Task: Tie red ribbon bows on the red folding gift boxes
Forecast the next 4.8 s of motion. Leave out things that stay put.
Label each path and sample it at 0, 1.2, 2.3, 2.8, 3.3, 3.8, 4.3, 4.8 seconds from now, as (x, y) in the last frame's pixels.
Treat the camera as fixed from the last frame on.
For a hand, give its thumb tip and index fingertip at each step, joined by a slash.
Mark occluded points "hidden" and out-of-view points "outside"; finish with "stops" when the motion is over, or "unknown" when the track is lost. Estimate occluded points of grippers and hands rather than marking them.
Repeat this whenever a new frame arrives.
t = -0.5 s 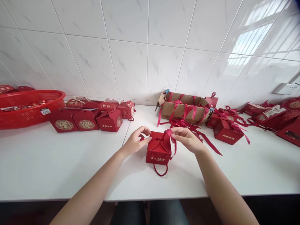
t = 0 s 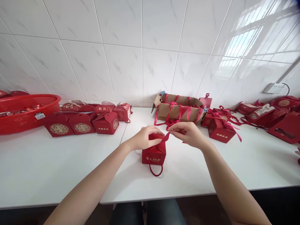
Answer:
red satin bow ribbon: (165, 137) (160, 136) (157, 137) (156, 137) (154, 136) (156, 136) (155, 138) (154, 139)
left hand: (161, 139)/(164, 136) (156, 131)/(156, 131) (149, 138)/(146, 133) (147, 137)/(139, 143) (152, 132)/(151, 135) (153, 126)/(149, 130) (153, 135)/(151, 137) (155, 140)/(153, 141)
right hand: (171, 133)/(168, 133) (164, 136)/(164, 139) (158, 137)/(156, 138) (158, 139)/(158, 141) (158, 140)/(155, 142) (154, 136)/(157, 144) (157, 137)/(162, 134) (156, 138)/(158, 137)

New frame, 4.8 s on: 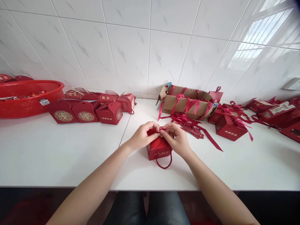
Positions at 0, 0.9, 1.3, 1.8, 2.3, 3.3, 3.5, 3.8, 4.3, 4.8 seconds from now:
red satin bow ribbon: (159, 132) (159, 131) (159, 130) (157, 131) (157, 130) (160, 140) stops
left hand: (160, 133)/(157, 134) (157, 132)/(157, 133) (155, 132)/(156, 133) (156, 130)/(155, 129) (158, 134)/(156, 134) (155, 138)/(156, 139) (155, 139)/(156, 139) (155, 137)/(157, 137) (156, 135)/(158, 133) (156, 132)/(159, 132)
right hand: (161, 131)/(163, 130) (163, 134)/(160, 131) (162, 132)/(161, 134) (159, 131)/(159, 138) (160, 132)/(156, 134) (167, 138)/(170, 140) (168, 133)/(166, 134) (163, 135)/(153, 130) (165, 135)/(155, 138) (167, 136)/(154, 145)

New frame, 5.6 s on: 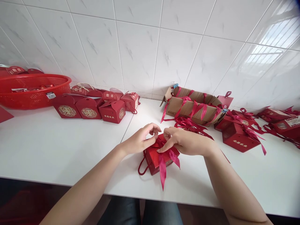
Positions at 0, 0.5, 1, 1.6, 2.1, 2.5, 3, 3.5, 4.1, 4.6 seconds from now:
red satin bow ribbon: (161, 144) (161, 144) (161, 143) (162, 144) (163, 142) (162, 142) (161, 144) (164, 148) (166, 144) (169, 144)
left hand: (156, 138)/(161, 135) (156, 143)/(161, 138) (154, 138)/(159, 138) (156, 139)/(163, 140) (158, 139)/(162, 138) (156, 139)/(160, 138) (155, 137)/(158, 133) (150, 137)/(156, 130) (158, 140)/(165, 141) (170, 139)/(161, 143)
right hand: (173, 144)/(157, 154) (171, 145)/(157, 154) (170, 144)/(157, 152) (174, 148)/(164, 135) (171, 139)/(168, 138) (169, 142)/(165, 137) (175, 146)/(159, 149) (179, 149)/(163, 157) (174, 137)/(171, 130) (175, 135)/(175, 132)

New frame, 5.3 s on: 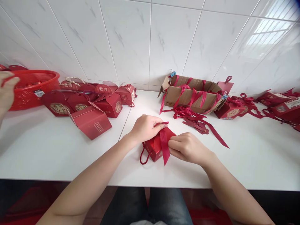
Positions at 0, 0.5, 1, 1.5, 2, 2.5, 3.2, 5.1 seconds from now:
red satin bow ribbon: (164, 134) (158, 132) (161, 130) (162, 131) (162, 133) (158, 133) (161, 132) hidden
left hand: (167, 125)/(154, 132) (152, 127)/(158, 125) (154, 134)/(156, 128) (159, 127)/(159, 128) (158, 128)/(155, 123) (149, 134)/(152, 128) (143, 125)/(150, 126) (134, 125)/(134, 118)
right hand: (170, 144)/(178, 153) (174, 136)/(169, 129) (169, 118)/(172, 125) (167, 137)/(168, 139) (172, 131)/(174, 135) (175, 133)/(175, 132) (173, 136)/(175, 138) unknown

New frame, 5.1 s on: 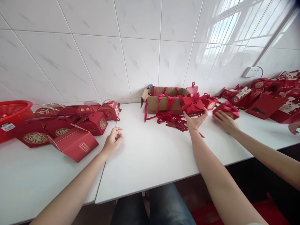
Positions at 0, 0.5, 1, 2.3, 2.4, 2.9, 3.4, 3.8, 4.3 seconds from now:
red folding gift box with flaps: (75, 143) (75, 143) (75, 143) (147, 131) (147, 132) (150, 134) (148, 132) (147, 130) (147, 130)
long red satin ribbon: hidden hidden hidden (187, 124) (189, 125) (188, 110) (201, 114) (174, 102) (167, 124)
left hand: (121, 138)/(121, 131) (122, 139)/(123, 133) (67, 129)/(35, 131) (149, 136)/(141, 120) (149, 136)/(141, 123) (150, 141)/(145, 126) (148, 139)/(140, 122) (145, 136)/(141, 122) (147, 137)/(141, 121)

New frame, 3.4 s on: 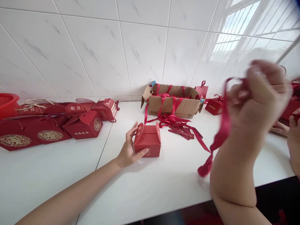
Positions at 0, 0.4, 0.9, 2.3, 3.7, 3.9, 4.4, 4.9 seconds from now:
red folding gift box with flaps: (148, 141) (146, 138) (146, 139) (148, 141) (149, 147) (149, 147) (149, 148) (151, 151)
long red satin ribbon: (223, 128) (185, 108) (172, 135) (167, 140) (191, 142) (172, 149) (169, 147) (172, 146)
left hand: (147, 149)/(138, 129) (143, 145)/(139, 128) (146, 147)/(140, 128) (146, 149)/(142, 131) (143, 149)/(139, 132) (143, 149)/(138, 131) (143, 150)/(138, 131) (135, 143)/(138, 132)
right hand: (239, 77)/(242, 73) (211, 79)/(200, 78) (166, 124)/(165, 121) (156, 132)/(151, 128) (261, 85)/(242, 77) (151, 116)/(153, 114) (142, 127)/(147, 125) (143, 130)/(139, 124)

